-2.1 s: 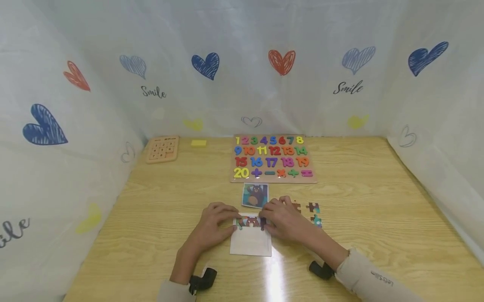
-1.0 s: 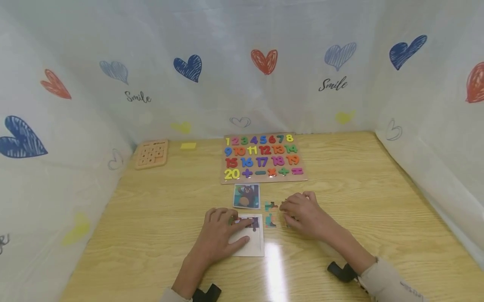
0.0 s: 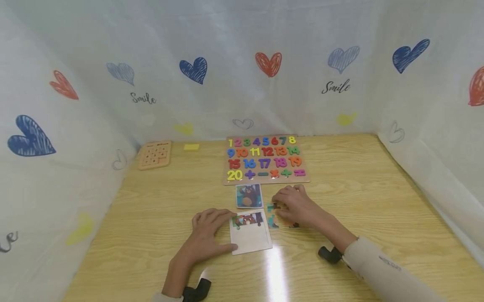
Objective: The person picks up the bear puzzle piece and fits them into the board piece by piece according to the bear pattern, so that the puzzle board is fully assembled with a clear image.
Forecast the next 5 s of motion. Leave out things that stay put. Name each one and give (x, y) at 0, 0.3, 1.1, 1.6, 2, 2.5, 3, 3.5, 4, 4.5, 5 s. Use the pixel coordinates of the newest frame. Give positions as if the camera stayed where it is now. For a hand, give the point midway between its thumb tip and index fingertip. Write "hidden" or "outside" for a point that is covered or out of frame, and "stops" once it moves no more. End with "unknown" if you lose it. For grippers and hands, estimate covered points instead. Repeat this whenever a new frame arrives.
teal and brown jigsaw edge piece: (274, 207) (273, 206) (272, 206) (265, 212) (258, 218) (248, 223) (242, 227) (238, 229) (236, 230) (239, 230) (240, 232)
right hand: (272, 209) (275, 210) (272, 209) (265, 215) (258, 221) (248, 227) (242, 231) (238, 232) (236, 233) (245, 227) (279, 214)

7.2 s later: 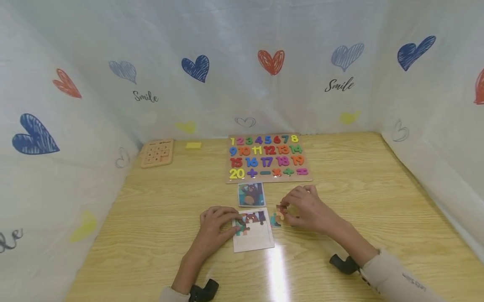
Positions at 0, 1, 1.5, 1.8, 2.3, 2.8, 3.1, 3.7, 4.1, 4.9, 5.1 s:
brown bear chest jigsaw piece: (282, 209) (268, 219) (258, 225) (256, 226) (252, 227) stops
right hand: (282, 214) (267, 224) (260, 226) (257, 227) (252, 229) (250, 230) (249, 231) (250, 230) (247, 230) (249, 228) (264, 218)

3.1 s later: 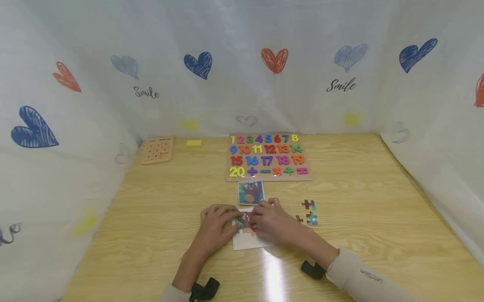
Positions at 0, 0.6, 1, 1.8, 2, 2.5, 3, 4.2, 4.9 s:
right hand: (250, 229) (250, 228) (247, 229) (249, 227) (265, 217) (295, 202) (310, 203) (313, 206) (307, 207)

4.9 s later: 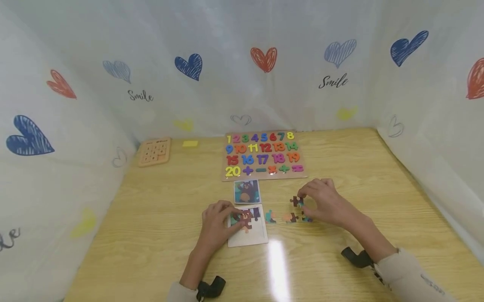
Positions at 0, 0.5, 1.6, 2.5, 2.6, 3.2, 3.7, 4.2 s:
dark brown and blue jigsaw edge piece: (297, 201) (292, 206) (269, 216) (258, 221) stops
right hand: (300, 205) (294, 210) (272, 219) (258, 226) (258, 226) (256, 228) (254, 227) (257, 223)

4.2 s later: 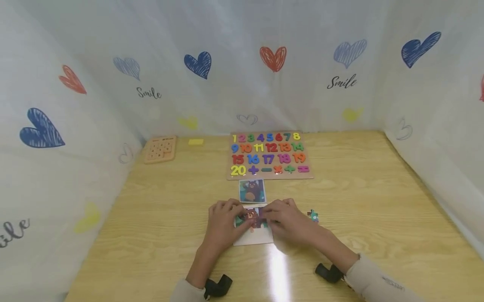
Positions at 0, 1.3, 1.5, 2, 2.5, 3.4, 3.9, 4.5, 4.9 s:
teal jigsaw corner piece: hidden (275, 219) (271, 220) (256, 225) (247, 231) (240, 232) stops
right hand: (262, 222) (277, 222) (273, 223) (256, 228) (248, 234) (241, 238) (254, 229) (289, 217) (296, 220)

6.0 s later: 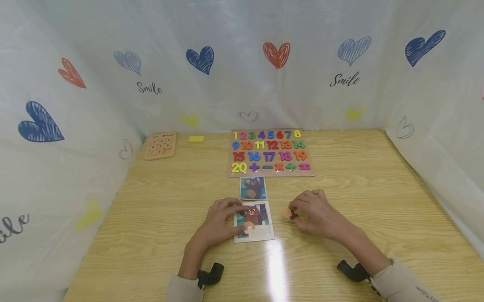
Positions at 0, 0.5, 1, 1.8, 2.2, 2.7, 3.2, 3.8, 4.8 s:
orange and brown bear belly jigsaw piece: (290, 215) (279, 218) (273, 222) (264, 224) (259, 226) (255, 228) stops
right hand: (292, 218) (282, 222) (275, 225) (266, 228) (262, 229) (256, 230) (253, 231) (252, 234) (257, 227)

